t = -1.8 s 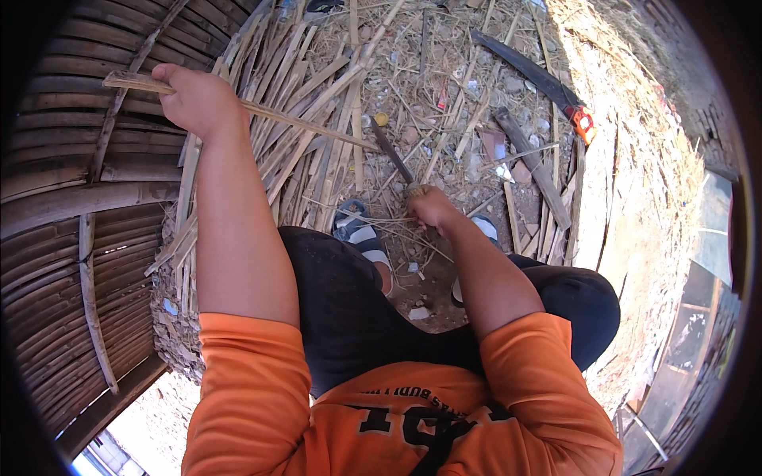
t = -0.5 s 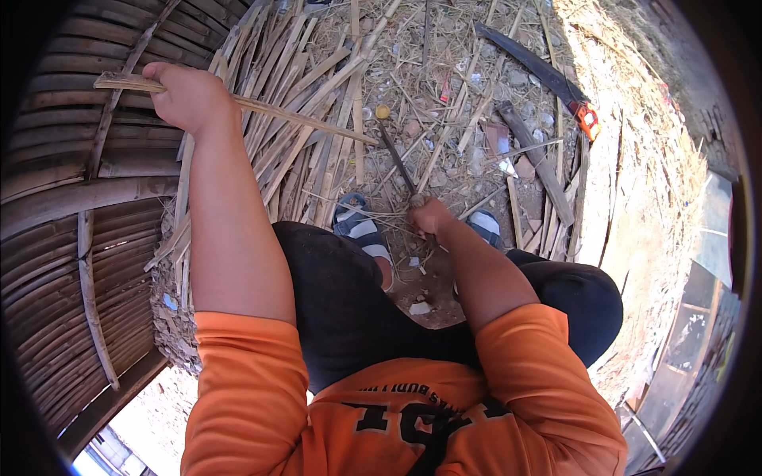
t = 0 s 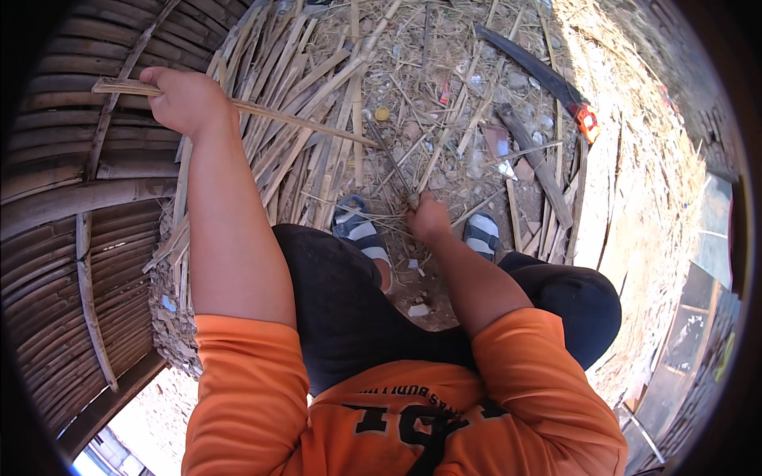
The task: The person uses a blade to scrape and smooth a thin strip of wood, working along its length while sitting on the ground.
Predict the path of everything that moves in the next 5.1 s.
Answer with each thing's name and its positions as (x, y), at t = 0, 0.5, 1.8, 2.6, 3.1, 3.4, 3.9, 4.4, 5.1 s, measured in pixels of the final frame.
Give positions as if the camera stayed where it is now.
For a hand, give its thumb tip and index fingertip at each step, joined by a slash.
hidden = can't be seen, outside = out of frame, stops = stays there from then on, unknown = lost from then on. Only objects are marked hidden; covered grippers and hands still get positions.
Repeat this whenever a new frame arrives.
thin bamboo strip: (252, 108) (237, 98) (246, 108) (232, 99) (305, 57) (404, 21) (567, 93) (455, 40) (415, 61)
machete with wooden handle: (398, 170) (431, 138) (410, 122) (419, 118) (493, 13) (632, 12) hidden (516, 70) (444, 47)
left hand: (145, 75)/(169, 77) (121, 68)/(153, 63) (128, 84)/(146, 78) (92, 103)/(127, 95) (79, 171)/(100, 162) (102, 143)/(129, 123) (419, 120)/(384, 76) (397, 92)/(363, 93) (385, 99)/(358, 96)
right hand: (408, 205)/(419, 196) (421, 182)/(424, 180) (411, 183)/(423, 173) (411, 172)/(424, 161) (438, 54)/(448, 53) (568, 22)/(570, 22) (654, 114)/(646, 102) (582, 140)/(590, 122) (506, 117)/(516, 101)

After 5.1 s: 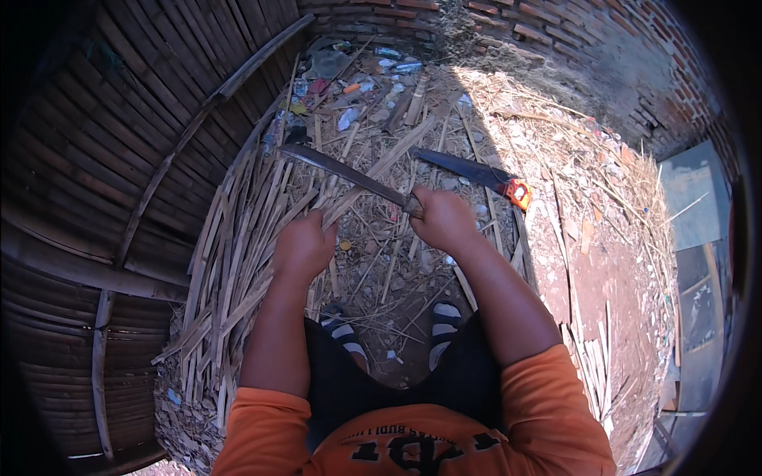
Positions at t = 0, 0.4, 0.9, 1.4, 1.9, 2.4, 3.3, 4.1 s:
thin bamboo strip: (350, 198) (362, 204) (378, 181) (370, 200) (361, 208) (362, 206) (364, 201) (454, 202)
machete with wooden handle: (367, 183) (375, 179) (360, 191) (375, 190) (393, 175) (420, 156) (471, 127) (575, 169)
left hand: (335, 226)/(320, 226) (345, 230)/(330, 230) (348, 225)/(333, 224) (347, 231)/(333, 230) (340, 237)/(328, 236) (338, 236)/(325, 232) (343, 223)/(315, 232) (375, 254)/(344, 221)
right hand: (416, 219)/(421, 205) (427, 218)/(430, 206) (420, 221)/(422, 206) (428, 212)/(430, 201) (443, 210)/(443, 198) (458, 202)/(461, 188) (494, 187)/(499, 174) (536, 161)/(536, 157)

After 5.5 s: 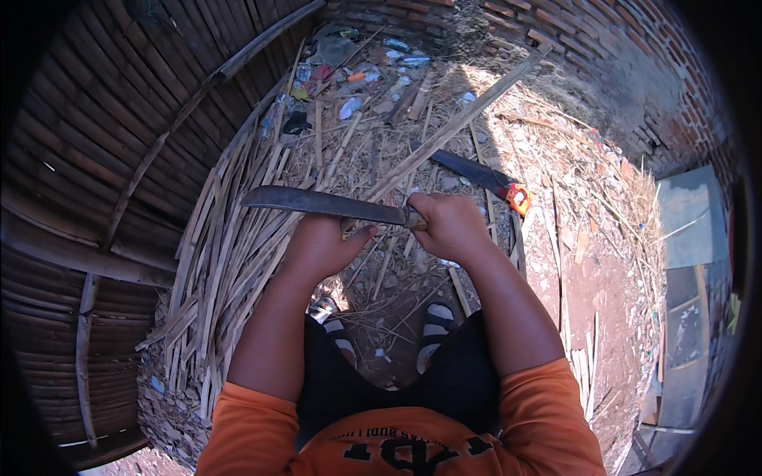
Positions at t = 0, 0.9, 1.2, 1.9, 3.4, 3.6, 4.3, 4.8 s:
thin bamboo strip: (435, 143) (422, 157) (423, 163) (415, 172) (389, 180) (415, 177) (376, 198) (370, 221)
machete with wooden handle: (351, 208) (363, 195) (372, 196) (378, 195) (484, 124) (389, 205) (488, 137) (463, 149)
left hand: (374, 229)/(356, 207) (383, 228)/(354, 222) (380, 227)/(352, 223) (363, 227)/(342, 231) (283, 281)/(264, 279) (290, 291)/(271, 290) (246, 331)/(232, 329) (262, 334)/(246, 334)
right hand: (422, 224)/(423, 210) (428, 220)/(429, 210) (435, 219)/(434, 209) (440, 220)/(440, 209) (498, 192)/(498, 180) (465, 224)/(464, 206) (501, 204)/(502, 187) (487, 211)/(490, 193)

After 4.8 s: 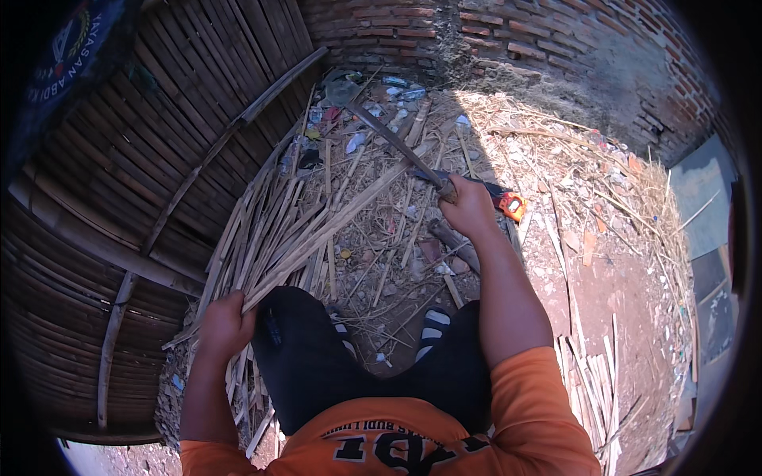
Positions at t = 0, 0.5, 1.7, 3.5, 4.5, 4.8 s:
thin bamboo strip: (339, 220) (335, 215) (338, 216) (346, 212) (416, 178) (436, 178)
machete with wooden handle: (408, 155) (376, 168) (362, 188) (389, 161) (513, 142) (498, 124)
left hand: (253, 306)/(242, 305) (257, 304)/(245, 305) (258, 305)/(248, 307) (268, 292)/(257, 292) (327, 230)/(319, 215) (399, 199)/(393, 184)
right hand: (438, 204)/(440, 188) (422, 210)/(426, 197) (414, 223)/(417, 208) (410, 217)/(414, 202) (467, 149)/(467, 146) (448, 158)/(443, 156)

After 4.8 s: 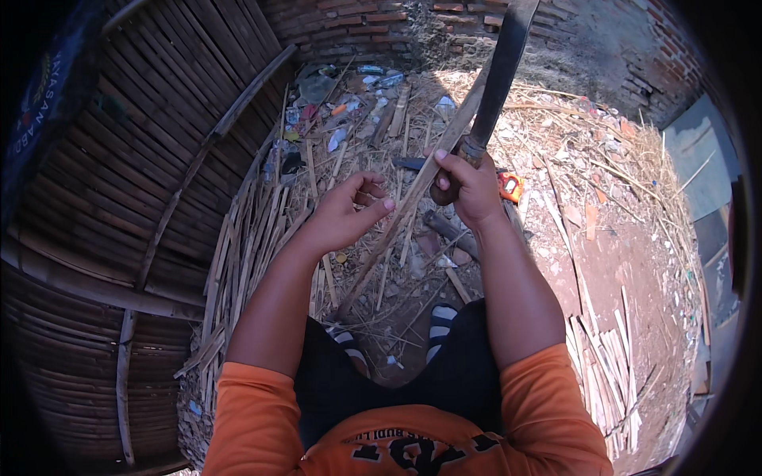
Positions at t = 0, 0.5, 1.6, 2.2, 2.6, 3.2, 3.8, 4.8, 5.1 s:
thin bamboo strip: (427, 176) (306, 168) (302, 232) (346, 175) (361, 153) (365, 178) (369, 171) (309, 222) (312, 225)
machete with wooden handle: (491, 107) (443, 116) (343, 183) (362, 159) (337, 192) (327, 210) (353, 179) (353, 181) (362, 160)
left hand: (388, 204)/(380, 186) (332, 165)/(340, 160) (225, 241)/(212, 205) (284, 265)/(281, 269) (317, 253)/(306, 257) (311, 244)/(301, 255) (284, 258)/(276, 265) (247, 338)/(244, 344) (246, 353)/(242, 361)
right hand: (438, 152)/(433, 149) (421, 184)/(425, 174) (404, 237)/(400, 218) (422, 200)/(426, 177) (395, 211)/(396, 197) (380, 220)/(383, 208) (411, 203)/(412, 188) (412, 210)/(414, 198) (413, 201)/(416, 190)

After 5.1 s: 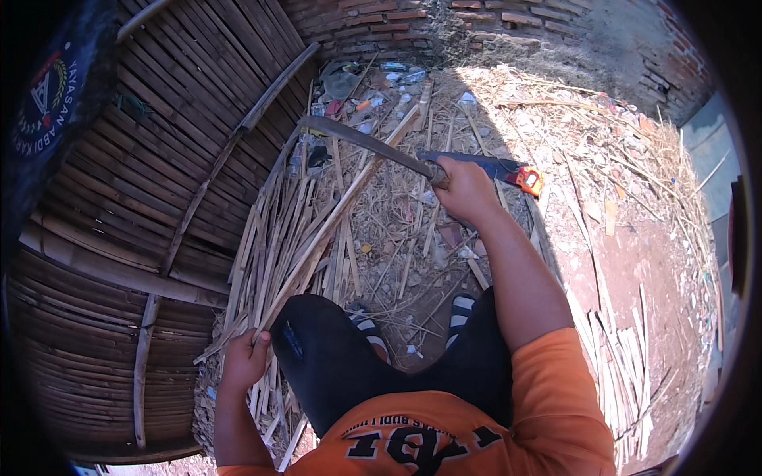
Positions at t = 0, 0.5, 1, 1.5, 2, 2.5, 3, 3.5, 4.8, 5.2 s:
thin bamboo strip: (338, 212) (334, 221) (339, 233) (327, 217) (355, 196) (343, 211) (344, 235) (332, 233) (362, 173) (391, 149)
machete with wooden handle: (386, 150) (394, 152) (414, 144) (444, 125) (341, 226) (398, 149) (423, 136) (419, 139) (371, 158) (375, 155)
left hand: (269, 332)/(264, 342) (266, 340)/(260, 349) (268, 344)/(263, 354) (257, 345)/(252, 350) (290, 324)/(291, 339) (276, 326)/(266, 338) (265, 346)/(260, 355) (256, 337)/(246, 344) (315, 310)/(303, 304) (340, 259)/(313, 264)
right hand: (435, 188)/(437, 178) (441, 191)/(443, 183) (449, 187)/(451, 175) (459, 175)/(465, 162) (409, 225)/(410, 210) (434, 198)/(437, 187) (451, 188)/(453, 175) (452, 187)/(456, 174) (424, 206)/(428, 190) (428, 205)/(427, 189)

